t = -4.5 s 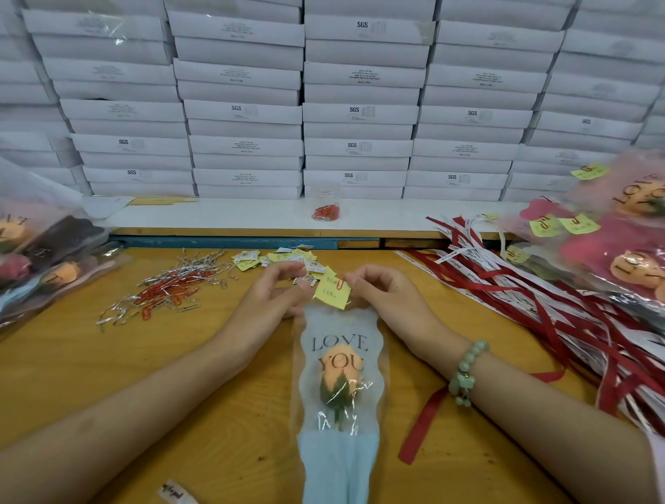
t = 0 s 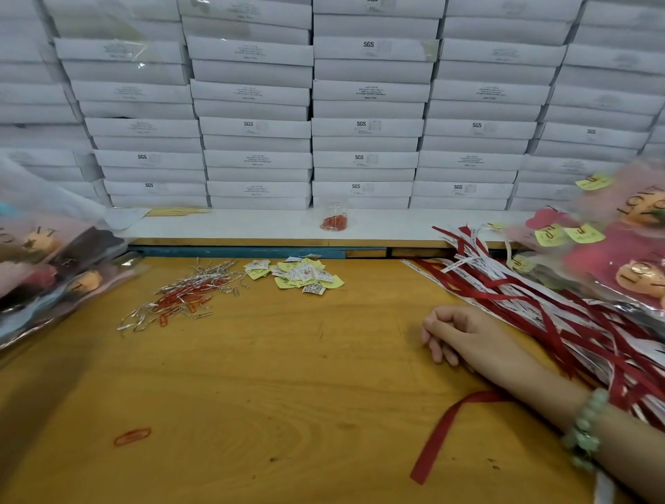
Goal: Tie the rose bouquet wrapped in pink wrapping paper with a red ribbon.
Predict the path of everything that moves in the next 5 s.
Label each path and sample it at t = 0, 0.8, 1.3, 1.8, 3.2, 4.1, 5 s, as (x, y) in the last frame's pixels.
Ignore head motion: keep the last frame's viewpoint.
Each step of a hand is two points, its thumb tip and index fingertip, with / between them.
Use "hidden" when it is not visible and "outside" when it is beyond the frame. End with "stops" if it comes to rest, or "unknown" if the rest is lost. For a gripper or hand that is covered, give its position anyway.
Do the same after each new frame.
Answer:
pink-wrapped rose bouquet: (26, 247) hidden hidden (193, 229) (376, 361) (387, 361) (383, 359)

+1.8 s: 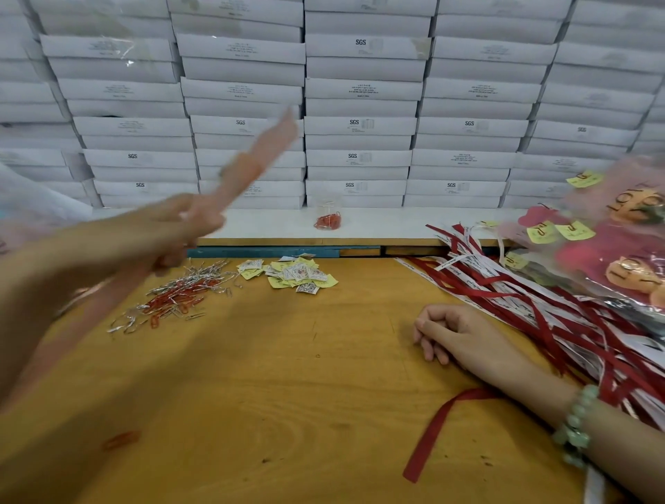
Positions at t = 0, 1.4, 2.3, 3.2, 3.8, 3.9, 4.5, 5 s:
pink-wrapped rose bouquet: (182, 229) (369, 360) (380, 360) (375, 358) (376, 359) stops
left hand: (221, 216)/(212, 234) (368, 354)/(361, 292) (367, 358)/(371, 350) (369, 360)/(369, 336) (366, 365)/(367, 342) (366, 363)/(367, 342) (369, 365)/(370, 339) (370, 369)/(371, 345)
right hand: (414, 318)/(412, 341) (386, 337)/(385, 349) (390, 330)/(390, 341) (390, 358)/(383, 355) (382, 357)/(384, 368) (379, 356)/(387, 365) (378, 363)/(378, 362) (389, 367)/(382, 365)

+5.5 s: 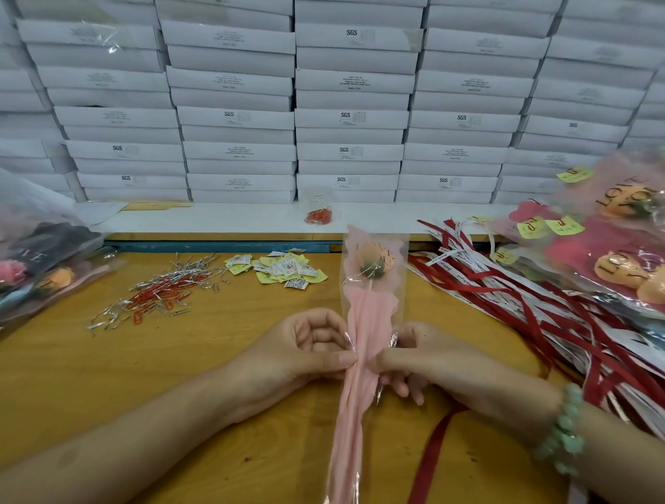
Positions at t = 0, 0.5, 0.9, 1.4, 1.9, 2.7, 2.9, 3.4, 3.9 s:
pink-wrapped rose bouquet: (362, 361) (363, 360) (363, 361) (366, 363) (360, 367) (374, 369) stops
left hand: (360, 365)/(359, 338) (360, 365)/(361, 339) (356, 369)/(362, 341) (354, 370)/(357, 344) (358, 374)/(364, 346) (377, 375)/(346, 353) (375, 375)/(349, 356) (209, 252)/(215, 256) (187, 280)/(191, 280)
right hand: (361, 365)/(374, 370) (376, 370)/(362, 362) (371, 362)/(359, 357) (368, 377)/(362, 370) (359, 376)/(350, 370) (374, 385)/(363, 340) (376, 380)/(362, 340) (379, 373)/(365, 336) (379, 373)/(366, 337)

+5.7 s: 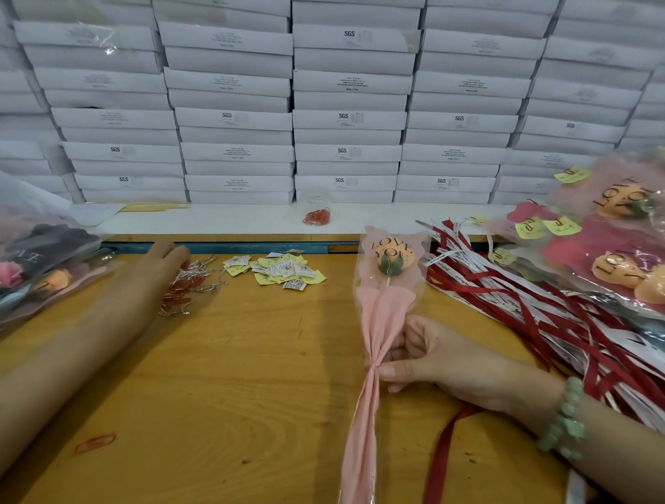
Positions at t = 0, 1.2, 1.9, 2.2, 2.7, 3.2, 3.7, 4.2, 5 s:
pink-wrapped rose bouquet: (373, 367) (371, 364) (369, 361) (366, 359) (365, 357) (364, 362) (360, 365) (359, 367) (352, 364)
silver twist tie: hidden (389, 379) (371, 361) (367, 357) (366, 355) (365, 361) (360, 363) (369, 366) (365, 357)
left hand: (143, 294)/(182, 268) (366, 369)/(381, 370) (369, 359)/(378, 356) (358, 357)/(359, 344) (353, 356)/(361, 350) (358, 367)/(386, 331) (355, 369)/(375, 351) (350, 367)/(369, 361) (348, 358)/(362, 350)
right hand: (377, 375)/(364, 339) (377, 372)/(364, 337) (378, 371)/(361, 331) (379, 368)/(361, 327) (380, 363)/(361, 323) (373, 366)/(361, 331) (366, 364)/(356, 340) (370, 364)/(357, 350) (367, 366)/(363, 357)

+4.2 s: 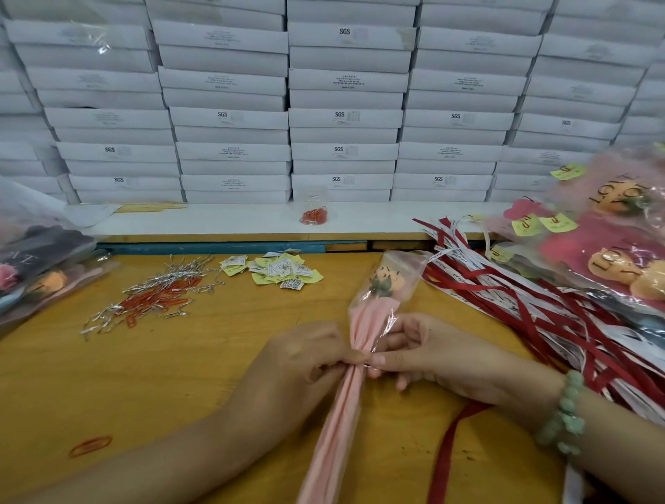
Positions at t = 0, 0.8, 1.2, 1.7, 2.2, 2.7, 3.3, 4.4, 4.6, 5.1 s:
left hand: (348, 366)/(366, 359) (345, 357)/(359, 349) (349, 359)/(362, 349) (348, 360)/(359, 349) (347, 362)/(361, 352) (354, 356)/(366, 351) (355, 355)/(364, 352) (363, 381)/(374, 384) (363, 377)/(373, 381) (362, 381)/(376, 379)
right hand: (367, 363)/(355, 349) (364, 365)/(361, 356) (362, 350)/(359, 348) (368, 365)/(362, 348) (366, 354)/(364, 356) (361, 362)/(362, 373) (365, 356)/(368, 369) (450, 284)/(442, 273) (470, 291)/(467, 270) (452, 275)/(451, 278)

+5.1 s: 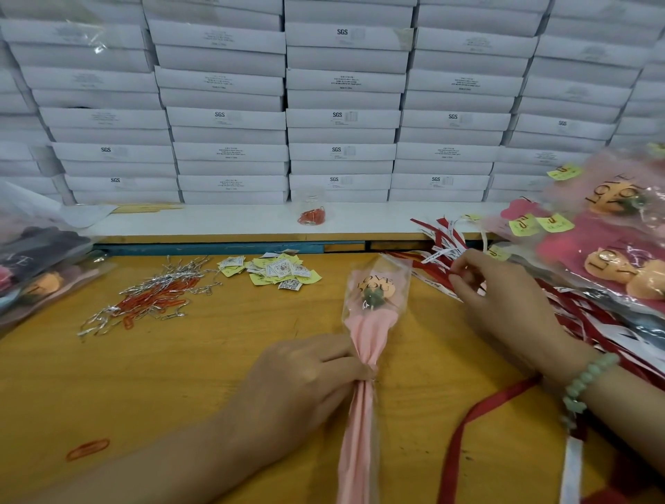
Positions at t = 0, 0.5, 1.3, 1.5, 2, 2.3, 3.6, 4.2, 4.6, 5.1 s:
pink-wrapped rose bouquet: (365, 374) (362, 368) (372, 369) (374, 371) (381, 376) (381, 376) (354, 381) stops
silver twist tie: hidden (374, 366) (382, 365) (382, 364) (382, 381) (382, 381) hidden hidden hidden hidden
red ribbon: (464, 279) (403, 322) (398, 359) (397, 362) (365, 373) (365, 374) (388, 288) (361, 350) stops
left hand: (361, 381)/(374, 379) (358, 365)/(370, 362) (366, 383)/(387, 363) (362, 387)/(389, 358) (346, 365)/(312, 380) (354, 349)/(343, 380) (366, 381)/(393, 353) (369, 370)/(386, 369) (371, 367)/(379, 378) (366, 368)/(378, 373)
right hand: (450, 275)/(449, 278) (399, 335)/(409, 347) (373, 368)/(368, 384) (375, 366)/(369, 376) (398, 370)/(405, 382) (400, 370)/(403, 383) (423, 258)/(372, 293) (393, 350)/(389, 323) (396, 338)/(399, 325) (404, 316)/(411, 300)

